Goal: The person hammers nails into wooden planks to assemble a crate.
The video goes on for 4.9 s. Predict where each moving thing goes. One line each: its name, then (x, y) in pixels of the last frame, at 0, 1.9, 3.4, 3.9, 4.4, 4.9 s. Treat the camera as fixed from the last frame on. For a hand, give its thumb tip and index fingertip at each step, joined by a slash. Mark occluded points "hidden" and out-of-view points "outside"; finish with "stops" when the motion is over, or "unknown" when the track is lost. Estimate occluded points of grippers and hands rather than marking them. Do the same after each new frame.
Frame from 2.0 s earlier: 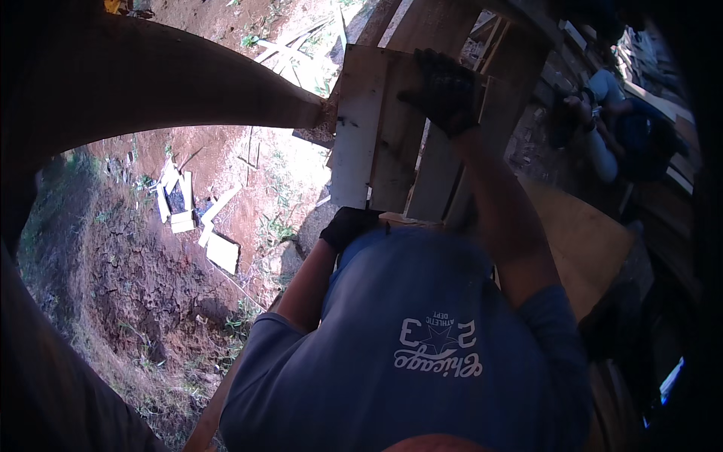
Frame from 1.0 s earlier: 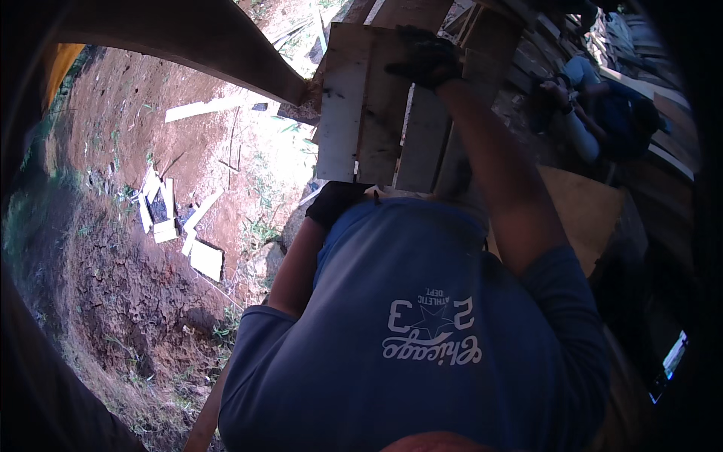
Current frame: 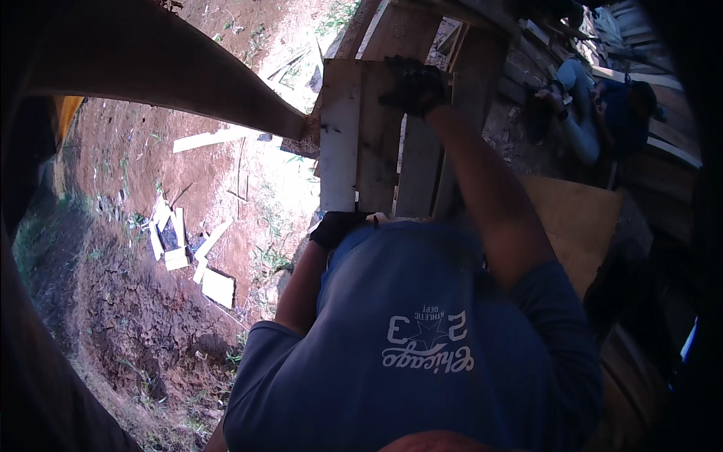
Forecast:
left hand: (366, 217)/(369, 214) (368, 221)/(370, 216) (366, 223)/(367, 216) (367, 220)/(368, 212) (362, 220)/(363, 211) (337, 231)/(337, 224)
right hand: (383, 100)/(390, 57) (387, 87)/(397, 62) (457, 163)/(465, 145) (383, 102)/(385, 73) (393, 90)/(383, 74) (422, 63)/(427, 44)

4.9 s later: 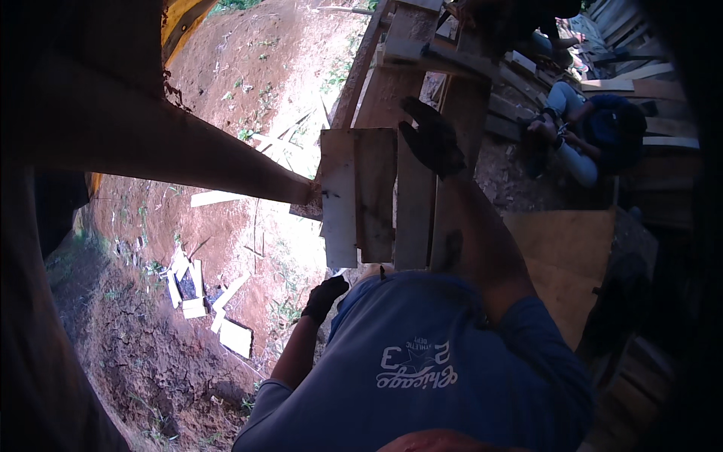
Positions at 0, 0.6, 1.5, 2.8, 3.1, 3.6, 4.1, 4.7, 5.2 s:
small wooden mallet: hidden hidden hidden hidden hidden hidden (594, 358) (582, 402) (552, 364)
left hand: (344, 285)/(344, 279) (352, 273)/(348, 274) (379, 268)/(386, 264) (376, 260)/(382, 257) (412, 258)/(424, 252) (423, 261)/(429, 256) (420, 255)/(421, 252) (421, 259)/(425, 255) (434, 264)/(437, 263)
right hand: (403, 124)/(406, 105) (489, 278)/(493, 268) (630, 266)/(641, 259) (640, 300)/(650, 302) (544, 284)/(561, 281) (439, 264)/(444, 249) (583, 371)/(593, 364) (575, 416)/(581, 418) (534, 377)/(541, 365)

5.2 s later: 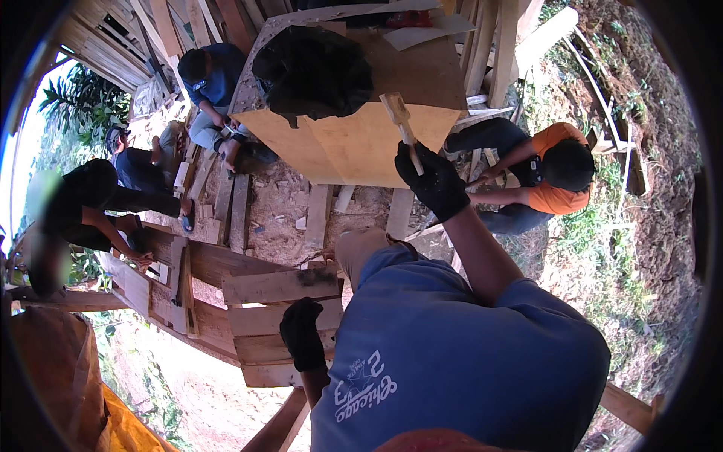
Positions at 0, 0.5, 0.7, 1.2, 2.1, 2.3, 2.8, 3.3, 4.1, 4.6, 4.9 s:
small wooden mallet: (403, 127) (372, 163) (376, 174) (383, 185) (433, 176) (434, 94) (442, 86) (442, 86) hidden hidden hidden
left hand: (316, 311)/(317, 306) (319, 323)/(319, 317) (326, 327)/(329, 323) (326, 333)/(328, 328) (392, 302)/(391, 295) (397, 299)/(396, 293) (395, 302)/(395, 294) (400, 306)/(402, 300) (417, 307)/(420, 299) (401, 346)/(404, 339) (390, 363)/(392, 355)
right hand: (425, 145)/(409, 141) (386, 183)/(367, 170) (383, 196)/(368, 183) (377, 204)/(384, 197) (444, 184)/(420, 184) (448, 99)/(420, 104) (429, 222)/(424, 224) (481, 280)/(487, 288) (479, 273)/(481, 281) (441, 253)/(440, 249) (353, 282)/(344, 269)

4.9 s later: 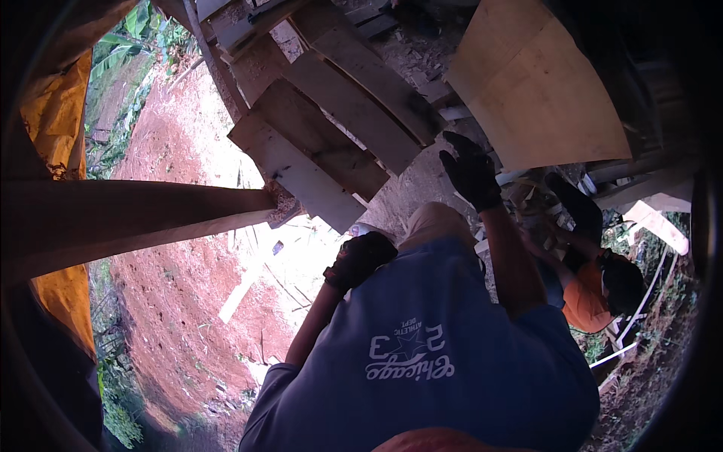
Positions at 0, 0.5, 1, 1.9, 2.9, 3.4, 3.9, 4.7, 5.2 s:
claw hammer: (271, 7) (271, 7) (271, 7) (271, 7) (271, 7) (271, 7) (271, 7) (287, 12) (387, 189)
left hand: (383, 258)/(392, 253) (337, 263)/(341, 260) (371, 223)/(374, 225) (382, 233)/(383, 235) (348, 253)/(350, 244) (312, 235)/(314, 230) (358, 238)/(362, 235) (361, 218)/(363, 213) (252, 98)/(250, 94)
right hand: (445, 154)/(450, 137) (385, 207)/(383, 184) (437, 223)/(441, 222) (484, 235)/(491, 235) (438, 208)/(435, 190) (451, 118)/(451, 108) (307, 1)/outside (314, 16)/(307, 12) (411, 212)/(399, 201)

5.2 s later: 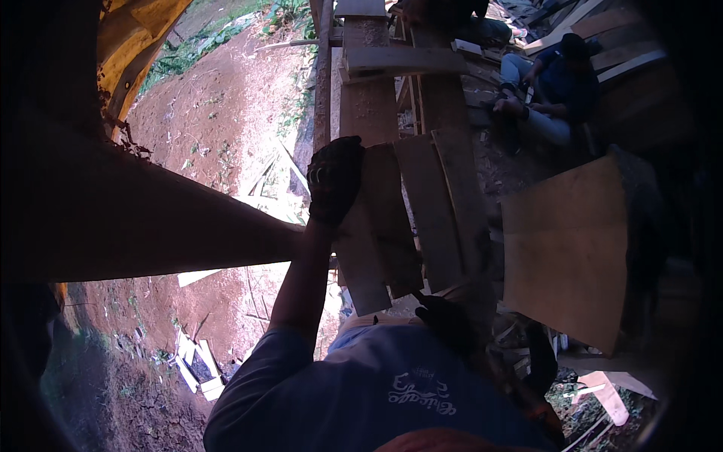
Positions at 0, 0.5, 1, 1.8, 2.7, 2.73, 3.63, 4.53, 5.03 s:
claw hammer: (416, 294) (408, 286) (409, 287) (405, 288) stops
left hand: (360, 150)/(360, 143) (360, 157)/(367, 148) (367, 151)/(370, 144) (373, 141)/(373, 136) (368, 142)/(371, 133) (367, 143)/(371, 134) (365, 156)/(370, 153) (381, 154)/(388, 149) (378, 173)/(384, 164)
right hand: (422, 322)/(418, 307) (411, 316)/(410, 301) (408, 311)/(412, 295) (407, 311)/(407, 288) (407, 309)/(408, 291) (407, 309)/(407, 292) (407, 309)/(408, 295) (406, 310)/(408, 298) (406, 311)/(408, 303)

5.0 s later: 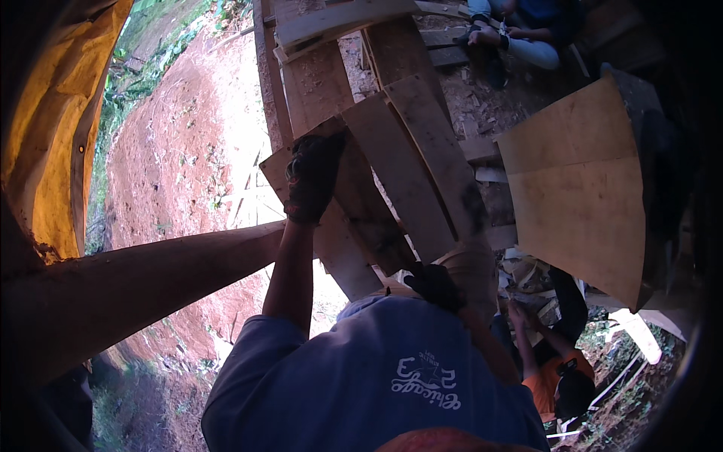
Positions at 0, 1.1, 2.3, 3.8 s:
claw hammer: (400, 257) (449, 213) (416, 200) (408, 270)
left hand: (335, 150)/(339, 139) (408, 267)/(411, 233) (336, 187)/(334, 174) (305, 132)/(308, 131)
right hand: (408, 283)/(409, 273) (429, 243)/(417, 242) (402, 244)/(403, 225) (413, 300)/(412, 272)

